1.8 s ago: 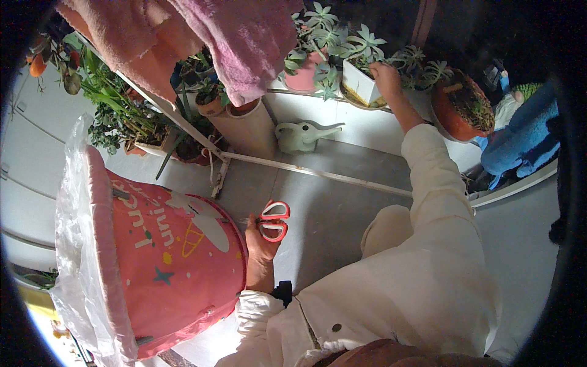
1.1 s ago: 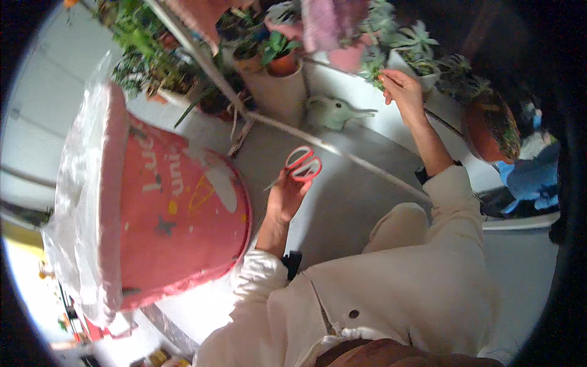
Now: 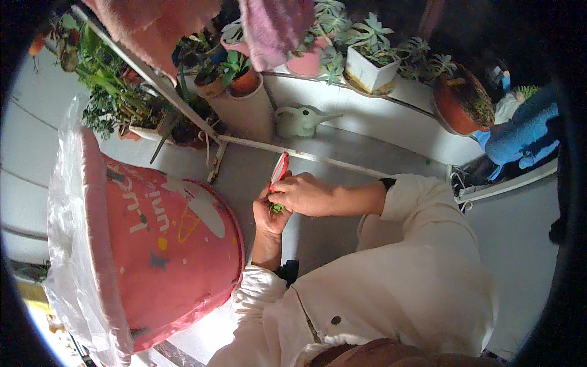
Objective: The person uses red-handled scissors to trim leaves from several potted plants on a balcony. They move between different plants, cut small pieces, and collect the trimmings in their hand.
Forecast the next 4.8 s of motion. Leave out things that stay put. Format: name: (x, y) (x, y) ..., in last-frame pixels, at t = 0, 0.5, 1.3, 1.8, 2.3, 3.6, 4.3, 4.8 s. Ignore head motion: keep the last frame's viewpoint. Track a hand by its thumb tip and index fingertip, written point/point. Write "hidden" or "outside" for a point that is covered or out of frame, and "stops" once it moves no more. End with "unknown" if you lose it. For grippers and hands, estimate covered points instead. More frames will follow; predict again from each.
right hand: (286, 203)/(277, 198) (367, 67)/(365, 63) (383, 57)/(383, 59) (382, 59)/(382, 60) (372, 62)/(372, 61) (321, 117)/(317, 115) (363, 53)/(363, 52) (365, 53)/(364, 53)

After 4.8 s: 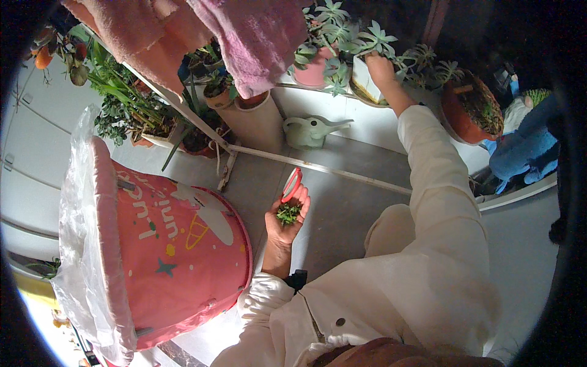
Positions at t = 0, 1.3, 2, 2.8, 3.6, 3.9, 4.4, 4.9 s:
right hand: (372, 62)/(371, 62) (377, 59)/(376, 56) (304, 205)/(291, 201) (366, 72)/(365, 70) (369, 61)/(369, 61) (370, 65)/(370, 64) (372, 64)/(371, 62) (372, 71)/(371, 64)

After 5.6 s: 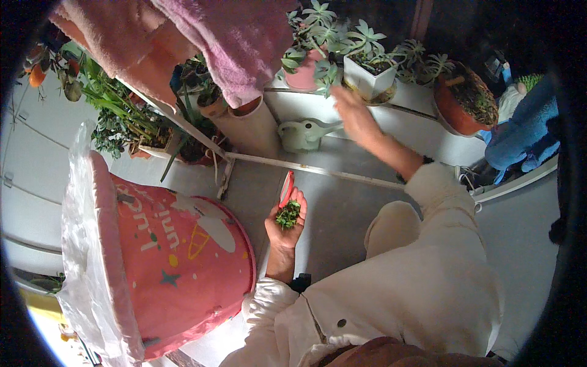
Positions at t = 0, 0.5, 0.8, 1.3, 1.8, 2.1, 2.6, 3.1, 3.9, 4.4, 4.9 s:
red-handled scissors: (286, 190) (280, 190) (279, 192) (276, 194) (276, 195) (276, 195) (276, 196) (278, 196) (281, 191) stops
left hand: (279, 202)/(291, 189) (276, 205)/(288, 189) (274, 207)/(284, 192) (270, 208)/(278, 199) (271, 208)/(281, 192) (269, 208)/(281, 194) (271, 210)/(280, 195) (271, 209)/(281, 194) (273, 204)/(288, 189) stops
right hand: (339, 107)/(334, 91) (298, 228)/(282, 225) (296, 225)/(285, 222) (291, 224)/(286, 220) (315, 122)/(311, 118) (333, 63)/(331, 58) (325, 50)/(327, 52) (326, 45)/(326, 45) (334, 34)/(328, 41) stops

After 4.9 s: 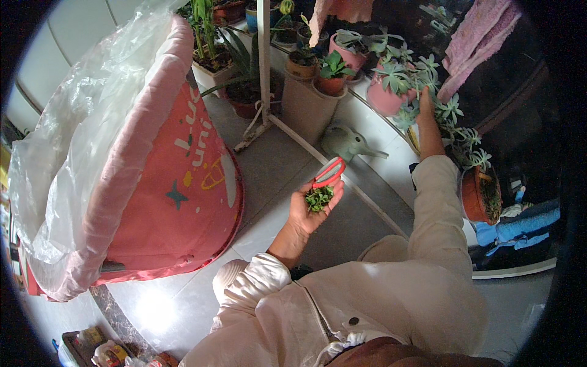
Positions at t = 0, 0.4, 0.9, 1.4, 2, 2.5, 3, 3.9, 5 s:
red-handled scissors: (328, 173) (327, 173) (328, 173) (326, 171) (310, 162) (301, 164) (288, 157) (292, 175) (289, 163)
handful of leaf trimmings: (318, 198) (317, 198) (318, 198) (317, 197) (307, 190) (296, 191) (281, 184) (287, 205) (283, 190)
left hand: (314, 181)/(333, 175) (314, 180)/(332, 175) (313, 180)/(331, 175) (312, 180)/(331, 174) (299, 177)/(316, 165) (289, 174)/(307, 163) (275, 168)/(289, 159) (277, 188)/(293, 179) (274, 172)/(290, 166)
right hand: (428, 84)/(417, 87) (428, 84)/(414, 85) (432, 89)/(419, 89) (429, 108)/(419, 105) (327, 188)/(327, 185) (328, 146)/(328, 144) (344, 74)/(346, 71) (340, 48)/(346, 49) (345, 46)/(343, 44)

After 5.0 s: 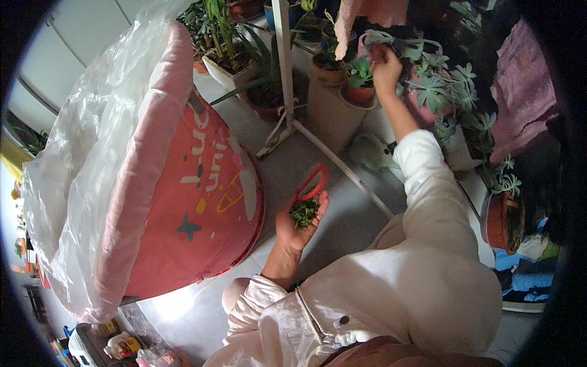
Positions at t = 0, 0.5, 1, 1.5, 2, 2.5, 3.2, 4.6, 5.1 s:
red-handled scissors: (311, 183) (297, 176) (291, 176) (289, 175) (287, 176) (284, 172) (283, 169) (287, 170) (287, 171)
handful of leaf trimmings: (304, 212) (292, 201) (290, 202) stops
left hand: (295, 193)/(312, 186) (284, 185)/(299, 173) (277, 185)/(290, 172) (279, 188)/(288, 179) (274, 188)/(286, 180) (271, 185)/(283, 173) (273, 185)/(286, 167) (275, 185)/(287, 173) (277, 186)/(282, 171)
right hand: (375, 50)/(373, 47) (312, 217)/(298, 211) (357, 80)/(358, 73) (380, 53)/(386, 54) (375, 45)/(387, 49) (338, 104)/(335, 101) (310, 189)/(305, 185) (383, 50)/(385, 51) (383, 48)/(386, 49)

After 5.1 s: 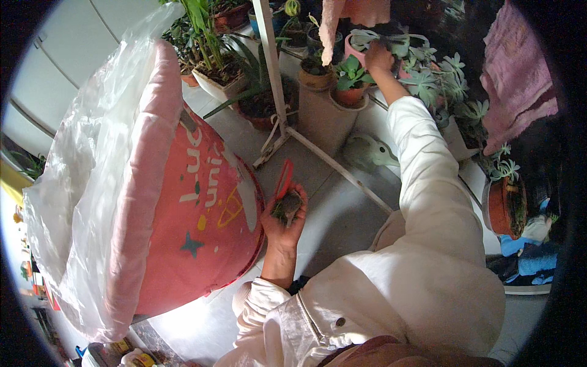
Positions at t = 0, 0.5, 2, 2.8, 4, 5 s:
red-handled scissors: (284, 180) (288, 179) (290, 179) (291, 180) (288, 184) (295, 188)
left hand: (275, 195)/(279, 180) (276, 194)/(289, 181) (279, 194)/(291, 180) (279, 193)/(292, 183) (273, 192)/(287, 184) (282, 197)/(295, 189)
right hand: (369, 47)/(372, 47) (370, 43)/(375, 46) (369, 48)/(370, 46) (341, 63)/(348, 44) (478, 136)/(477, 133) (463, 137)/(463, 139)

